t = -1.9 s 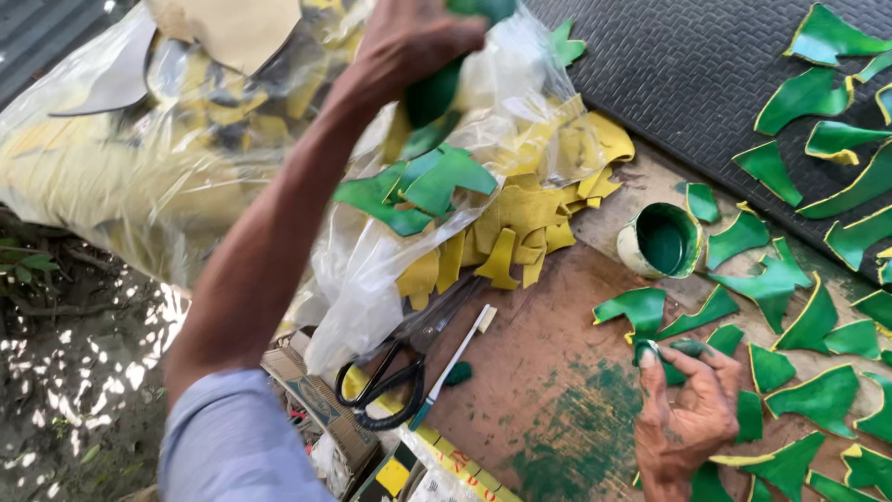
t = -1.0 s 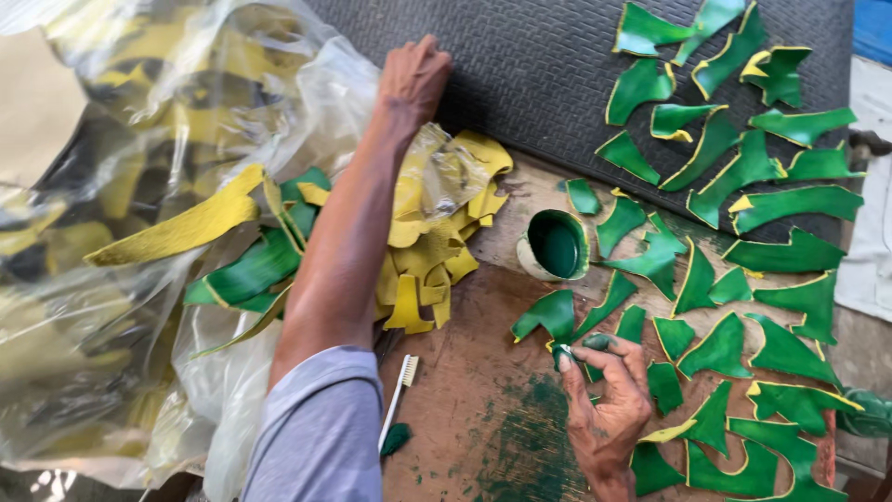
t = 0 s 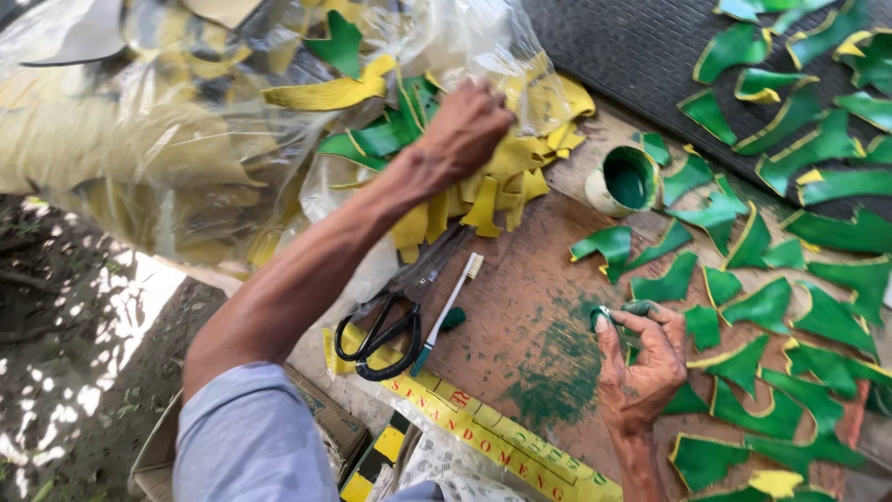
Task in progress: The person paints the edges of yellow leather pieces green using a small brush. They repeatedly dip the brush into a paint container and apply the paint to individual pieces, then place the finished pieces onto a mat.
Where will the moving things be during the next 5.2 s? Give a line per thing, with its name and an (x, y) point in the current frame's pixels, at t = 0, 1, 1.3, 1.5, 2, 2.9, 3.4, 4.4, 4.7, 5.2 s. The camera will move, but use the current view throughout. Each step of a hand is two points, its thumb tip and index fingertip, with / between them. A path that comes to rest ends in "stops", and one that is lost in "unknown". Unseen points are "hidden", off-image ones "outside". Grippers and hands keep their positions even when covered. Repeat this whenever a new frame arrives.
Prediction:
small green-stained paint dauber: (601, 319) (564, 349) (518, 362) (505, 361) (499, 363) (514, 348) (534, 323) (533, 344) (563, 305) (554, 308)
left hand: (500, 121)/(500, 123) (496, 371)/(498, 339) (484, 380)/(487, 365) (472, 381)/(477, 361) (467, 384)/(460, 346) (470, 387)/(465, 349) (487, 382)/(475, 360) (494, 395)/(480, 369) stops
right hand: (601, 320)/(615, 310) (564, 347)/(567, 340) (520, 360)/(526, 353) (505, 364)/(512, 354) (499, 361)/(505, 352) (508, 347)/(516, 344) (519, 323)/(532, 323) (533, 346)/(543, 337) (553, 310)/(566, 309) (541, 313)/(557, 314)

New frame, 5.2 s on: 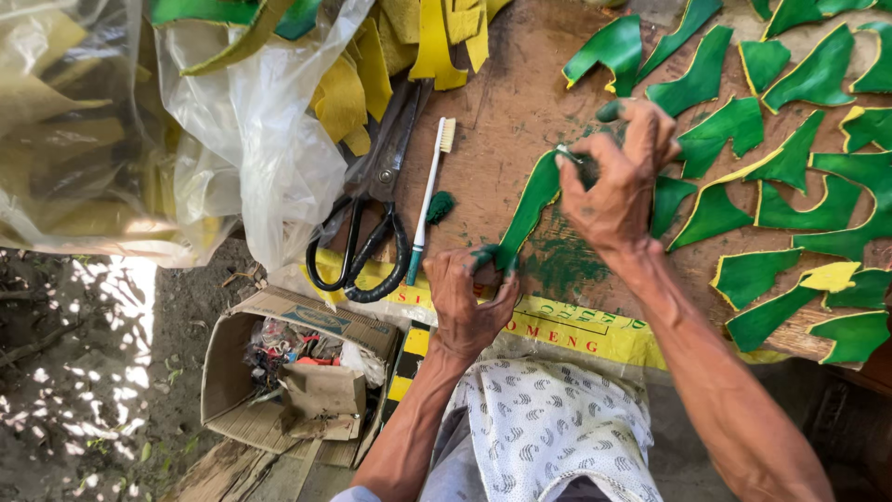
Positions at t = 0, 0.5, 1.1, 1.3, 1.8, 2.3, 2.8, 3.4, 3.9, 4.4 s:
small green-stained paint dauber: (567, 156) (521, 225) (575, 183) (593, 143) (561, 200) (516, 239) (519, 240) (555, 207) (528, 224) (533, 194)
right hand: (553, 166)/(572, 162) (526, 218)/(543, 216) (571, 183)/(587, 181) (573, 164)/(590, 163) (559, 207)/(574, 200) (514, 246)/(522, 238) (521, 250)/(528, 234) (551, 214)/(566, 210) (524, 229)/(540, 226) (528, 195)/(542, 188)

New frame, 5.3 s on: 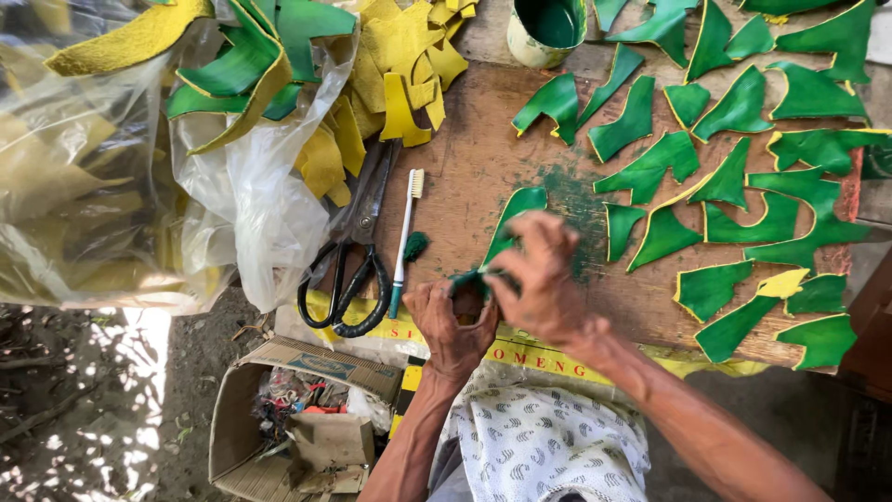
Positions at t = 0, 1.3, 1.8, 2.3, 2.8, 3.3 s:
narrow green leather strip: (506, 233) outside outside outside outside outside
small green-stained paint dauber: (493, 273) (583, 232) (580, 214) (576, 205) (591, 194) (584, 197)
left hand: (491, 293)/(461, 279) outside outside outside outside (285, 35)/(278, 29)
right hand: (500, 261)/(514, 255) (586, 237)/(593, 231) (579, 217)/(590, 212) (577, 211)/(586, 202) (594, 195)/(599, 190) (587, 198)/(595, 192)

